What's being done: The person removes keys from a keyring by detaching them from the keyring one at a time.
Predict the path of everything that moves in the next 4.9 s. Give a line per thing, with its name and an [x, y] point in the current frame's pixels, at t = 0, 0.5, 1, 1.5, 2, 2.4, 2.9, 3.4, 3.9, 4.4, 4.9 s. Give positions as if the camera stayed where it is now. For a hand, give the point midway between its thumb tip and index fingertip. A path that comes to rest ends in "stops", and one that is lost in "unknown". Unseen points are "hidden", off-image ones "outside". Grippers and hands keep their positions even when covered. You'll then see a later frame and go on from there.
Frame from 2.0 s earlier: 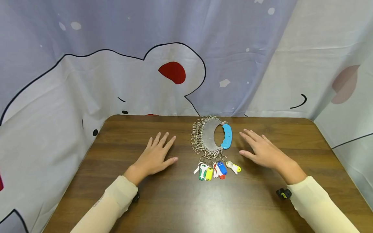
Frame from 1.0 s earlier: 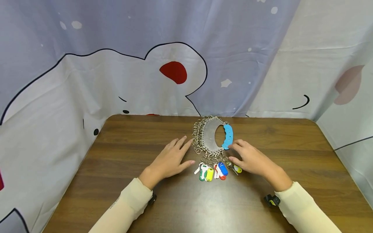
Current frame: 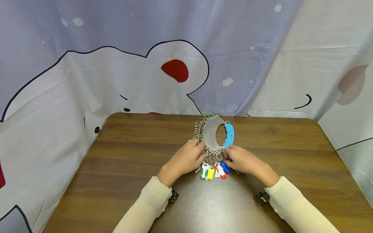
key with yellow tag: [237, 170] [237, 170] [233, 167] [229, 165] [226, 162] [226, 160] stops
left hand: [203, 150] [211, 152] [217, 156] [218, 156] [219, 155] [219, 152] [220, 148] stops
right hand: [223, 160] [223, 157] [223, 154] [222, 152] [222, 151] [222, 151] [222, 150] [223, 148] [222, 146] [223, 148] [221, 149]

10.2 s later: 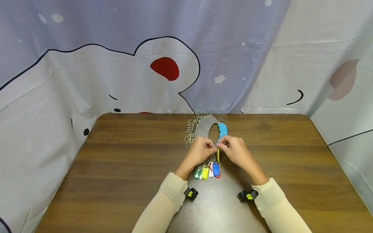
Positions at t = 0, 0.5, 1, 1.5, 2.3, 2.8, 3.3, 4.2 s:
key with yellow tag: [218, 155] [218, 155] [219, 152] [224, 143] [230, 138] [242, 130] [255, 121] [266, 117]
left hand: [213, 149] [213, 148] [214, 150] [217, 155] [216, 156] [213, 150] [207, 145] [196, 152]
right hand: [215, 144] [215, 144] [218, 142] [223, 138] [231, 132] [244, 125] [255, 116] [263, 113]

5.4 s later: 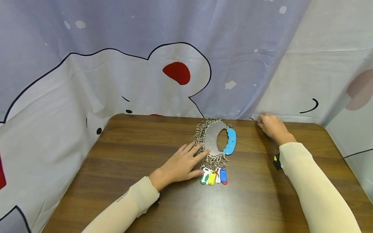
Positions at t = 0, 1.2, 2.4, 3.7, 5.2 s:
key with blue tag: [223, 175] [223, 175] [228, 177] [225, 166] [224, 161]
left hand: [204, 160] [208, 156] [215, 159] [220, 158] [217, 152]
right hand: [256, 124] [227, 148] [224, 167] [222, 157] [221, 152]

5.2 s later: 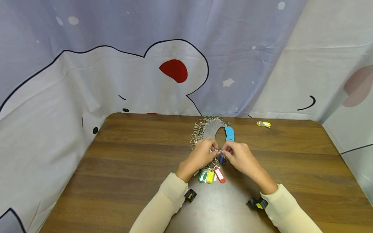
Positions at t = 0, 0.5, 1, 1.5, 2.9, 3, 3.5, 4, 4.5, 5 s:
key with blue tag: [223, 159] [221, 159] [222, 159] [223, 158] [222, 158] [222, 158] [223, 157] [223, 158] [226, 154] [233, 146]
left hand: [215, 151] [216, 154] [216, 155] [216, 155] [215, 155] [215, 155] [215, 157] [216, 158] [216, 158] [218, 162]
right hand: [220, 151] [218, 151] [219, 150] [219, 150] [218, 150] [218, 151] [219, 150] [220, 151] [223, 146] [232, 139]

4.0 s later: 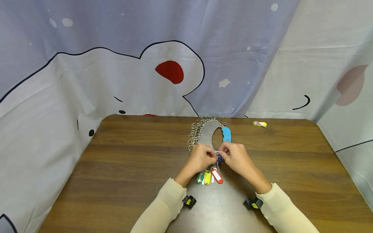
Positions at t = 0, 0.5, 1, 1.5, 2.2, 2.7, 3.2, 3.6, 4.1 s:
key with blue tag: [220, 159] [223, 154] [230, 147] [235, 143] [258, 128] [267, 127] [276, 128] [270, 132] [260, 130]
left hand: [213, 158] [213, 158] [216, 163] [217, 162] [208, 152] [199, 151] [190, 153] [190, 154] [192, 158]
right hand: [217, 151] [220, 146] [229, 140] [234, 136] [258, 121] [266, 121] [273, 122] [264, 126] [255, 128]

